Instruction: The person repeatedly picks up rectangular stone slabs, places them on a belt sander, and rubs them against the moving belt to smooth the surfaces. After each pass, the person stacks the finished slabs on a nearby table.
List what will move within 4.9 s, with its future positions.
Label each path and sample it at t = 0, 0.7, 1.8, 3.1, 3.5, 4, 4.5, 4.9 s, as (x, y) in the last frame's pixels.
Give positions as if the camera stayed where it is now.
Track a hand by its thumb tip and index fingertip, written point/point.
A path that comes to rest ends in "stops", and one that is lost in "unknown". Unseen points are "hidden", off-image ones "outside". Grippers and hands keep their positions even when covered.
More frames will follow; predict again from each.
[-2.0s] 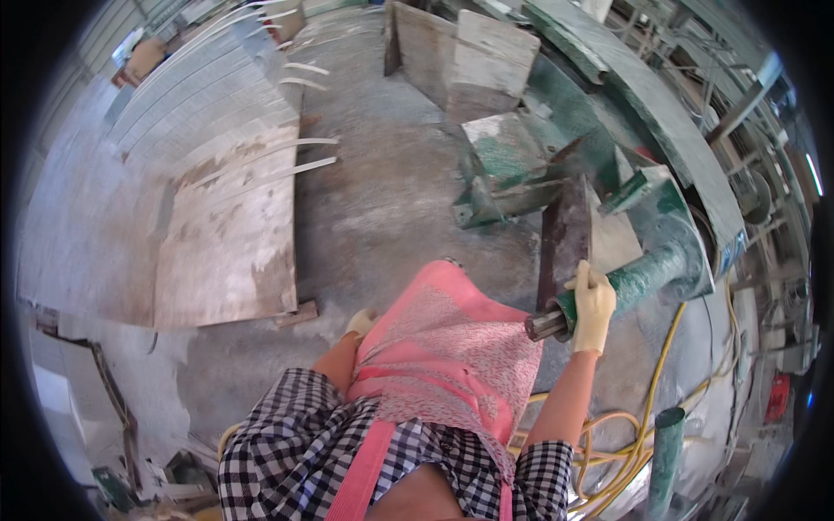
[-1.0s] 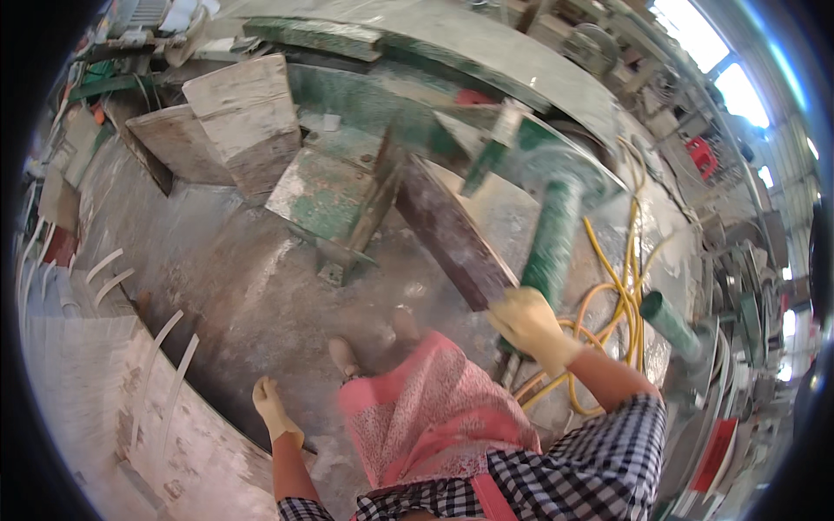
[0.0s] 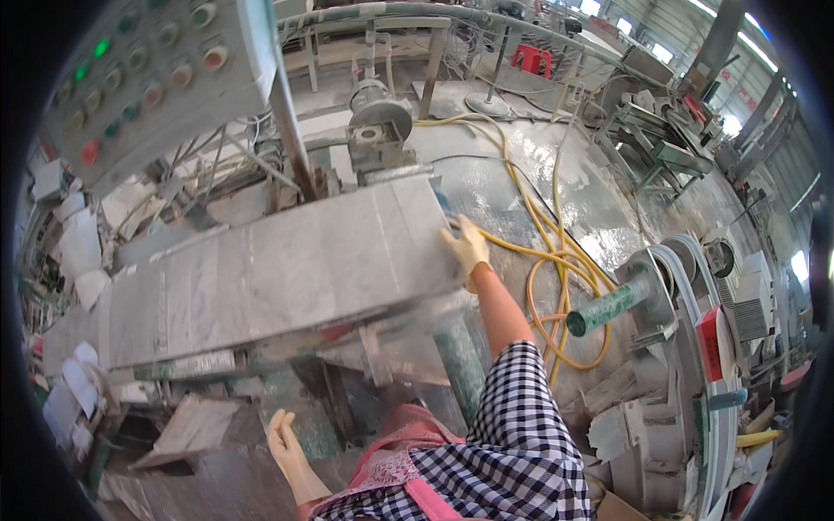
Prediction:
bunch of grey marble slabs: (420, 238) (413, 219) (431, 217) (384, 217) (359, 224) (350, 225) (349, 219) (359, 225)
grey marble slab: (310, 268) (310, 268) (310, 268) (341, 256) (347, 251) hidden hidden hidden
grey marble slab: hidden hidden hidden (267, 270) (267, 270) (294, 264) (292, 256) (341, 265)
left hand: (281, 422)/(279, 412) (315, 303)/(318, 287) (408, 231)/(389, 198) (369, 238)/(348, 209) (330, 222)/(329, 223) (335, 252)/(305, 228) (294, 234)/(294, 228) (338, 222)/(347, 223)
right hand: (439, 229)/(454, 217) (418, 232)/(415, 219) (438, 235)/(441, 228) (389, 247)/(397, 224) (358, 246)/(371, 237) (362, 241)/(367, 234) (356, 242)/(366, 226) (354, 239)/(373, 228)

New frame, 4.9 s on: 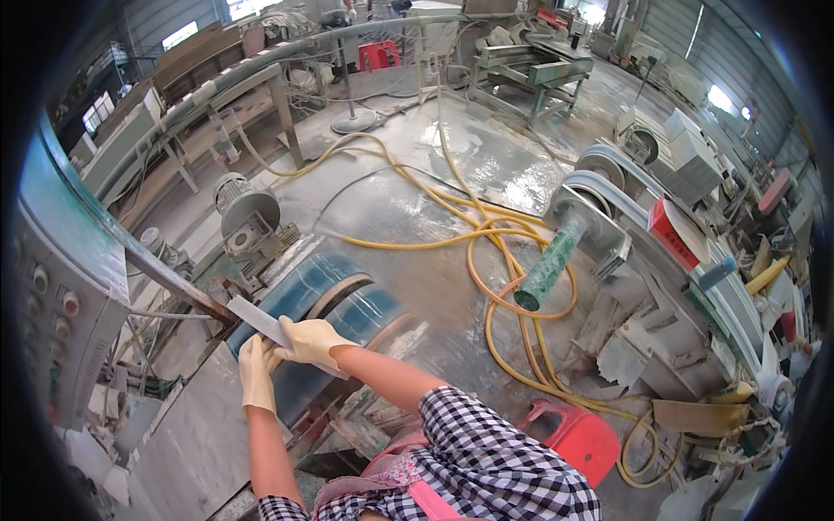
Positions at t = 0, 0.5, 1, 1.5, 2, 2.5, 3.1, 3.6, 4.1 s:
bunch of grey marble slabs: (276, 331) (273, 327) (275, 325) (277, 323) (278, 326) (294, 373) (311, 370) (309, 374) (315, 367)
grey marble slab: (215, 419) (241, 405) (241, 398) (279, 362) hidden hidden hidden hidden hidden
left hand: (258, 337)/(268, 331) (255, 383)/(221, 379) (239, 380)/(217, 374) (264, 352)/(267, 344) (256, 310)/(265, 282) (289, 401)/(269, 388) (249, 405)/(252, 389) (286, 413)/(259, 392) (297, 414)/(275, 402)
right hand: (277, 350)/(289, 328) (286, 342)/(293, 326) (290, 344)/(297, 327) (285, 346)/(302, 325) (299, 350)/(302, 325) (323, 376)/(289, 360) (351, 356)/(346, 296) (358, 354)/(341, 311) (356, 352)/(341, 332)

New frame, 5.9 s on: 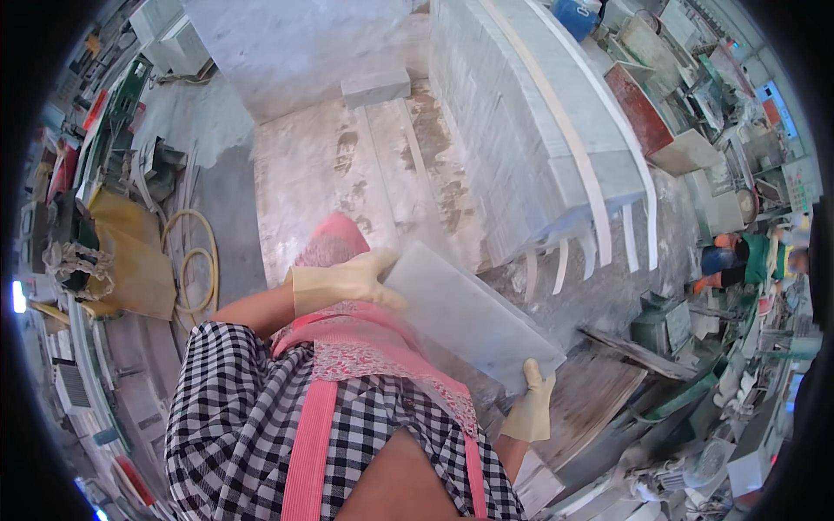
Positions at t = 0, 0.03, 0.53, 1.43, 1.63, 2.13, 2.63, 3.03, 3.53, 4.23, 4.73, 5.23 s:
bunch of grey marble slabs: (472, 317) (479, 309) (532, 152) outside outside outside outside stops
left hand: (403, 307)/(405, 272) (407, 300)/(410, 264) (453, 153)/(463, 135) outside outside outside outside outside outside (464, 2)/outside stops
right hand: (525, 364)/(538, 348) (532, 358)/(544, 340) (594, 198)/(611, 191) outside outside outside outside outside outside (562, 10)/(563, 17) outside outside

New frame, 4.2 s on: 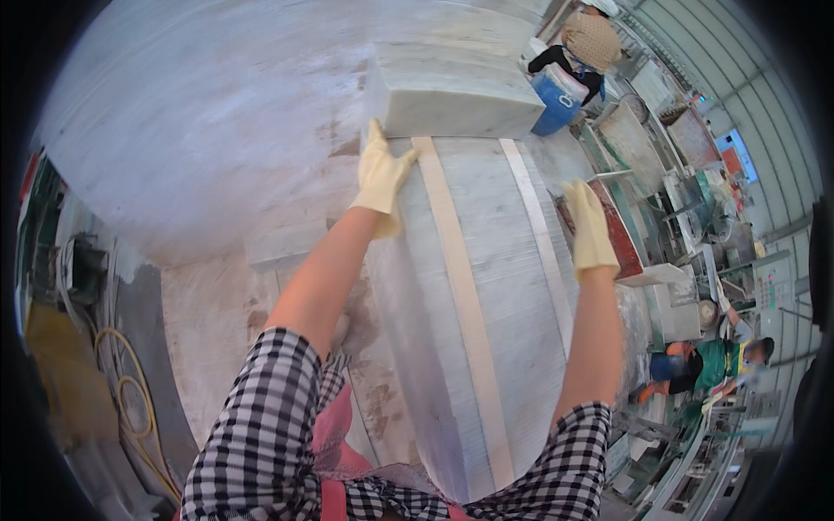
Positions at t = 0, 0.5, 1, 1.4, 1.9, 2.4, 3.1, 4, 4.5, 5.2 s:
left hand: (415, 150)/(371, 119) (414, 154)/(372, 125) (406, 152)/(371, 122) (386, 162)/(373, 142) (239, 427)/(232, 417) (235, 431)/(235, 424) (255, 474)/(255, 469) outside outside outside
right hand: (579, 184)/(572, 180) (543, 111)/(530, 117) (524, 137)/(539, 131) (586, 499)/(589, 483) outside outside outside outside outside unknown

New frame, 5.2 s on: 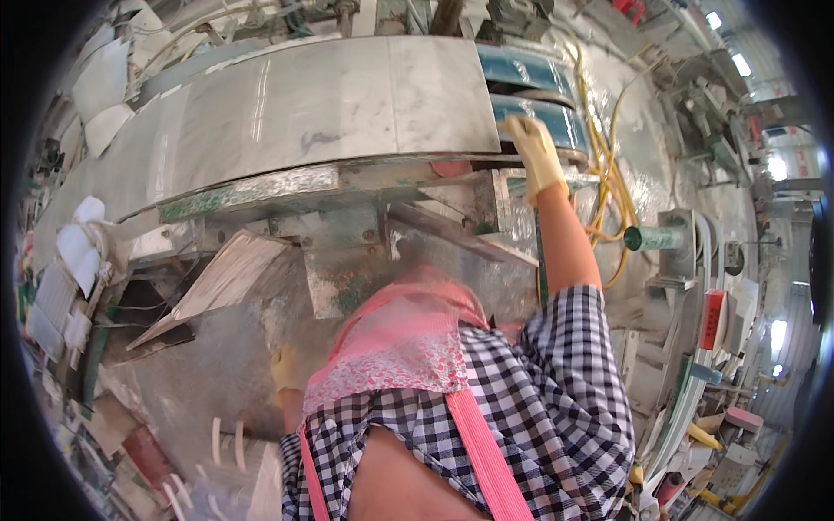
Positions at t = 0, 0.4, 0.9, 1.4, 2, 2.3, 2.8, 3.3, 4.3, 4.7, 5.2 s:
bunch of grey marble slabs: (446, 95) (431, 103) (447, 72) (445, 66) (438, 75) (440, 75) (418, 75) (401, 72) (390, 75) (385, 68) (387, 68)
grey marble slab: (349, 98) (349, 98) (349, 98) (349, 98) (387, 100) (396, 102) (388, 97) hidden hidden hidden hidden
grey marble slab: hidden hidden (288, 107) (288, 107) (288, 107) (288, 107) (288, 107) (344, 110) (381, 105) hidden hidden
grey marble slab: hidden hidden hidden hidden hidden hidden hidden (378, 15) (378, 15) (347, 65) (351, 72)
left hand: (287, 348)/(293, 347) (303, 329)/(303, 328) (272, 296)/(277, 295) (328, 129)/(329, 120) (422, 95)/(390, 62) (424, 97)/(393, 64) (376, 68)/(373, 69) (389, 94)/(362, 71) (365, 80)/(368, 81) (346, 106)/(321, 83) (329, 100)/(315, 85)
right hand: (508, 121)/(502, 124) (470, 100)/(482, 94) (451, 84)/(459, 73) (455, 90)/(450, 86) (448, 92)/(448, 90) (452, 96)/(449, 90) (429, 95)/(431, 89) (414, 95)/(419, 85) (397, 92)/(407, 86) (405, 83)/(408, 79) (404, 85)/(409, 83)

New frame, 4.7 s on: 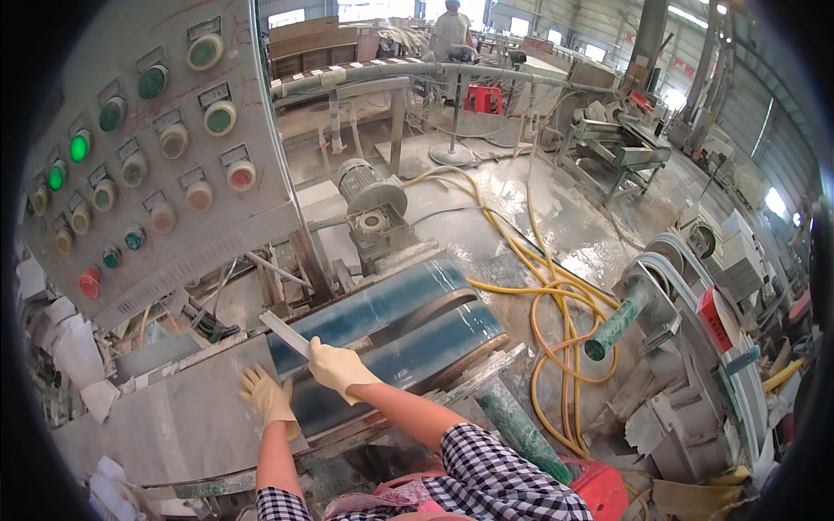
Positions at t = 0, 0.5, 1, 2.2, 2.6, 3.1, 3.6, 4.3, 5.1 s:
bunch of grey marble slabs: (297, 343) (299, 342) (302, 344) (306, 343) (305, 347) (304, 371) (314, 409) (342, 406) (350, 393)
grey marble slab: (248, 401) (256, 397) (313, 379) hidden hidden hidden hidden hidden hidden
grey marble slab: (176, 419) (176, 419) (176, 419) (287, 388) hidden hidden hidden hidden hidden
left hand: (285, 380)/(256, 365) (270, 378)/(253, 365) (284, 358)/(291, 356) (259, 377)/(262, 377) (281, 350)/(272, 324) (294, 385)/(287, 369) (267, 408)/(264, 396) (283, 420)/(275, 402) (319, 423)/(291, 399)
right hand: (316, 357)/(319, 347) (317, 358)/(322, 352) (306, 363)/(324, 350) (313, 362)/(329, 349) (323, 373)/(331, 350) (330, 391)/(322, 367) (347, 414)/(318, 385) (384, 403)/(393, 354) (397, 401)/(396, 362)

